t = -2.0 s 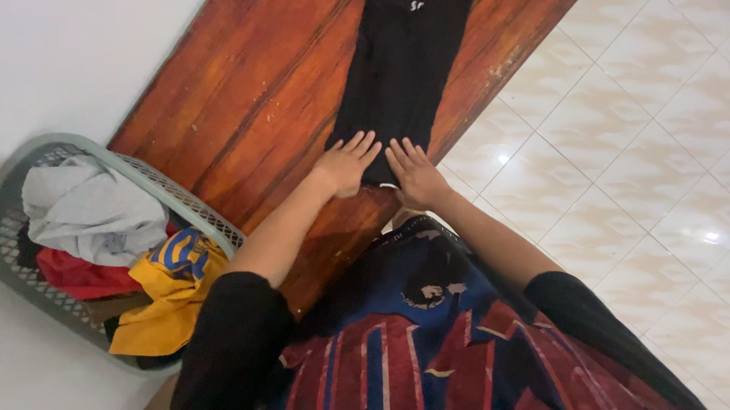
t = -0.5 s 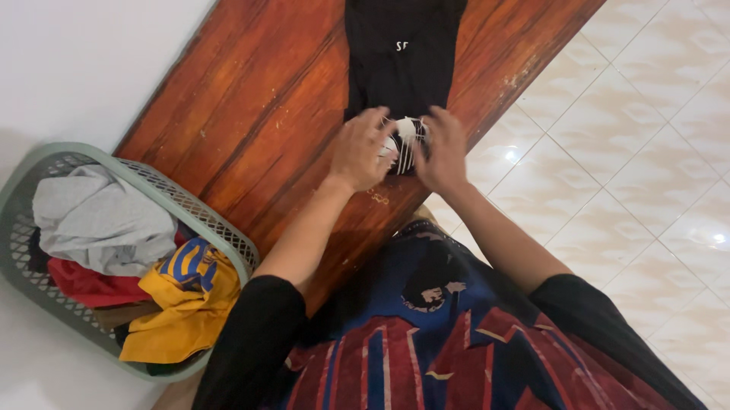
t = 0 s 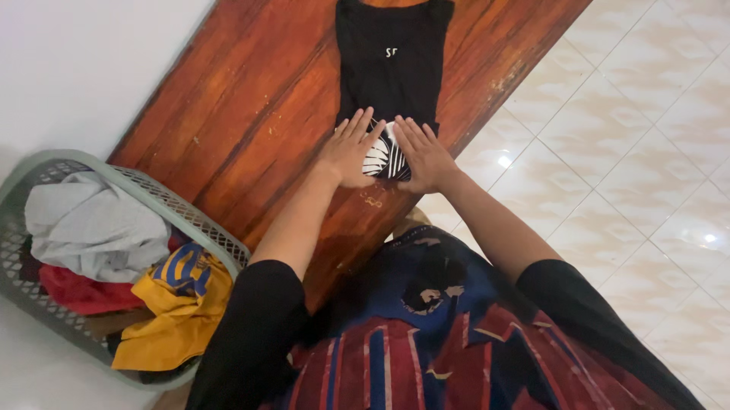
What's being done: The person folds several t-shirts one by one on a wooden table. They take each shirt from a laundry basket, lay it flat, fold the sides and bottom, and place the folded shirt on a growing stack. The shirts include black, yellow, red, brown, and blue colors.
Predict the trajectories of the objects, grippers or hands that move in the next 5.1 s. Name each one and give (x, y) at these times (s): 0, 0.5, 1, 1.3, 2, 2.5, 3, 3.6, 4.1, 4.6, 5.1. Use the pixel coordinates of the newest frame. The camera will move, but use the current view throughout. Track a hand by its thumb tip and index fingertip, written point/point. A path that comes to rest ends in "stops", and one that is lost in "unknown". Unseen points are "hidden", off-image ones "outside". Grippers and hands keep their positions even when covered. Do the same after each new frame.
black t-shirt with white graphic: (390, 93) (382, 119) (379, 136) (382, 129) (382, 130) (386, 133) (384, 153) (387, 144) (384, 144) (386, 150) (396, 165)
left hand: (372, 181)/(384, 119) (362, 196)/(375, 157) (345, 196)/(355, 184) (342, 155)/(339, 160) (378, 155)/(364, 126) (391, 170)/(382, 131) (375, 208)/(375, 155) (353, 133)/(337, 122) (388, 153)/(385, 124) (384, 182)/(378, 130) (365, 166)/(357, 154)
right hand: (399, 186)/(397, 125) (410, 194)/(394, 158) (423, 194)/(415, 180) (422, 153)/(422, 150) (415, 139)/(418, 124) (395, 156)/(399, 123) (406, 209)/(391, 152) (415, 127)/(430, 111) (396, 148)/(393, 119) (389, 177)/(397, 122) (430, 136)/(430, 114)

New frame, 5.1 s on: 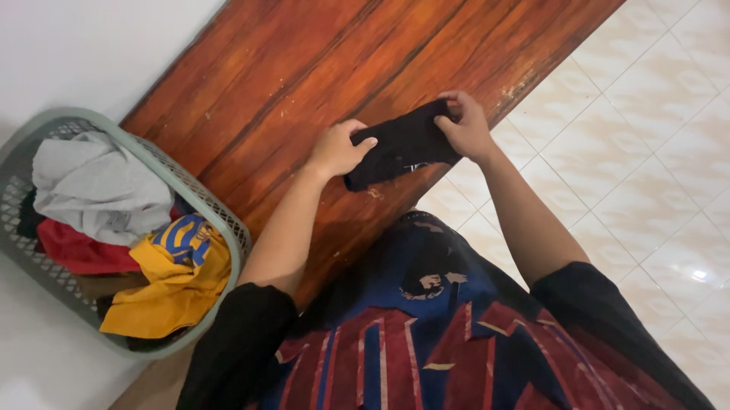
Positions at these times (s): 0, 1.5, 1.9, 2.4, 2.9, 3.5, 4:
black t-shirt with white graphic: (403, 145) (407, 128) (410, 144) (490, 115) (540, 46) outside outside
left hand: (373, 141)/(366, 131) (386, 160)/(376, 144) (388, 142)/(382, 128) (505, 120)/(481, 82) (495, 98)/(454, 57) outside outside
right hand: (438, 119)/(440, 98) (425, 149)/(468, 112) (440, 150)/(464, 120) (482, 138)/(512, 92) (564, 51)/(533, 46) outside outside

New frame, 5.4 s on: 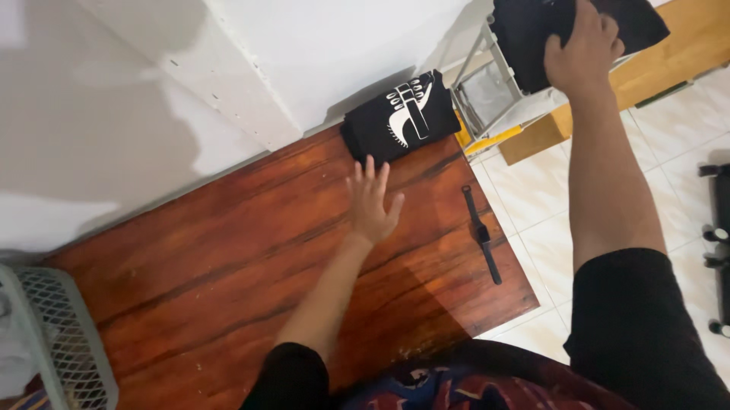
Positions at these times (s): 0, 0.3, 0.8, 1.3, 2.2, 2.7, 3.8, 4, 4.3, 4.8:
black t-shirt with blue OUTDOOR logo: (559, 34) (564, 33) (501, 163) (391, 284) (317, 369) (332, 390) (222, 277) (235, 284) (256, 280) (259, 285)
left hand: (401, 196)/(386, 164) (408, 218)/(398, 188) (400, 232)/(378, 193) (296, 306)/(291, 287) outside/(323, 370) outside/(261, 398) (96, 404)/(80, 371) (177, 397)/(185, 373) outside/(202, 396) outside
right hand: (558, 43)/(579, 2) (586, 51)/(590, 48) (630, 178)/(592, 128) (468, 254)/(445, 252) (339, 403)/(336, 376) (368, 368)/(352, 370) (415, 237)/(410, 237) (392, 281)/(392, 287) (384, 330)/(379, 311) (390, 339)/(387, 331)

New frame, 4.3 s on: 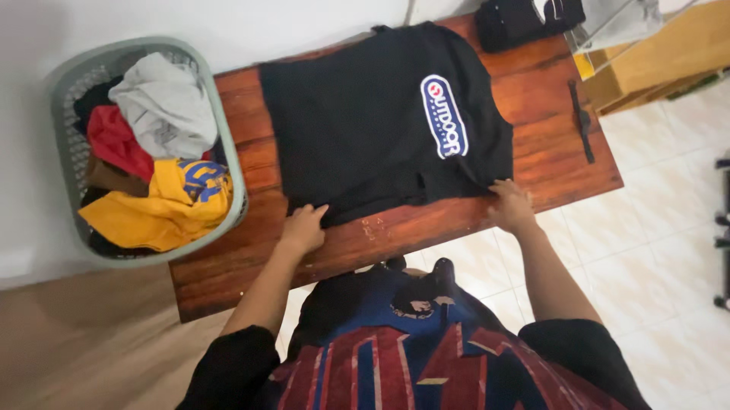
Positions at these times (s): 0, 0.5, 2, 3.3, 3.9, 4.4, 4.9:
black t-shirt with blue OUTDOOR logo: (386, 125) (388, 130) (488, 133) (497, 120) (445, 147) (421, 144) (405, 158)
left hand: (318, 230)/(324, 209) (306, 222)/(309, 220) (543, 201)/(556, 165) (536, 205)/(543, 167) (442, 237)/(453, 188) (407, 249)/(413, 199) (385, 246)/(387, 238)
right hand: (492, 207)/(493, 188) (497, 215)/(496, 208) (603, 196)/(608, 182) (559, 183)/(579, 159) (503, 220)/(524, 190) (504, 245)/(499, 238) (523, 254)/(516, 243)

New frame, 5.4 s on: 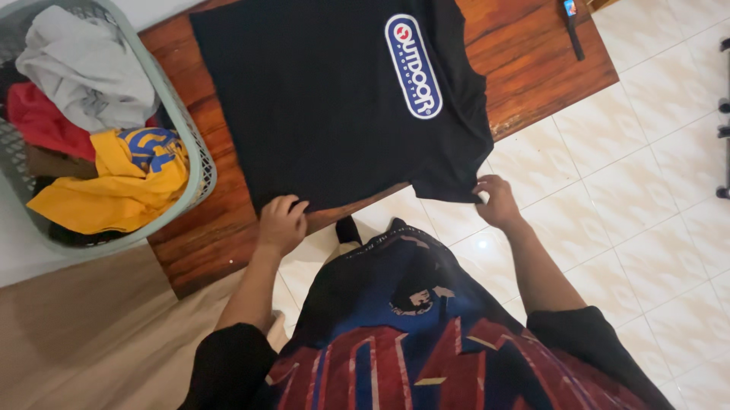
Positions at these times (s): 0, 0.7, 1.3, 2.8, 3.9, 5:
black t-shirt with blue OUTDOOR logo: (342, 100) (350, 107) (352, 107) (351, 63) (358, 64) (365, 74)
left hand: (302, 216)/(305, 204) (279, 229)/(283, 222) (281, 229)/(282, 224) (262, 125)/(233, 107) (328, 141)/(315, 111) (421, 112)/(423, 89)
right hand: (477, 202)/(475, 193) (498, 116)/(502, 121) (459, 176)/(478, 160) (485, 42)/(488, 37) (441, 65)/(466, 62) (470, 98)/(482, 103)

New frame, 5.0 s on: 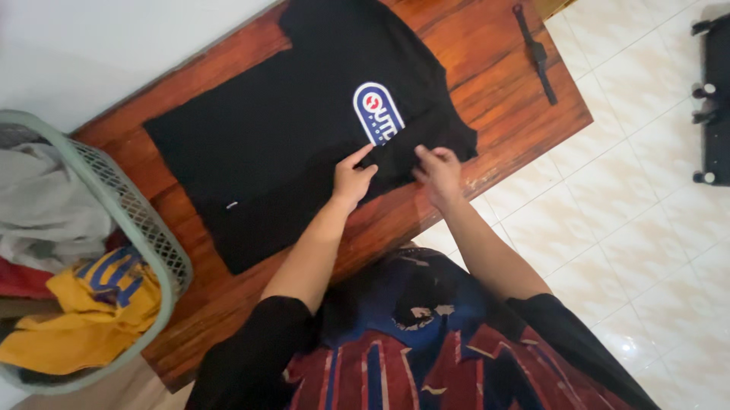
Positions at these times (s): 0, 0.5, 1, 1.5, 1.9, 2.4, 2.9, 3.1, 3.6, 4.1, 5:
black t-shirt with blue OUTDOOR logo: (314, 142) (315, 140) (323, 139) (316, 154) (342, 171) (334, 161) (347, 182) (354, 183) (349, 194) (381, 171) (406, 146)
left hand: (376, 168)/(374, 145) (373, 171)/(362, 148) (380, 181)/(364, 147) (310, 214)/(281, 185) (296, 251)/(272, 223) (212, 150)/(197, 125) (247, 223)/(249, 212) (250, 230)/(253, 218) (247, 238)/(214, 237) (308, 186)/(289, 162) (337, 151)/(316, 129)
right hand: (420, 149)/(433, 149) (442, 133)/(440, 144) (442, 147)/(457, 123) (443, 153)/(466, 141) (461, 162)/(491, 129) (397, 61)/(403, 38) (466, 87)/(470, 86) (466, 127)/(467, 125) (349, 205)/(346, 184) (345, 190)/(337, 175) (357, 218)/(357, 198)

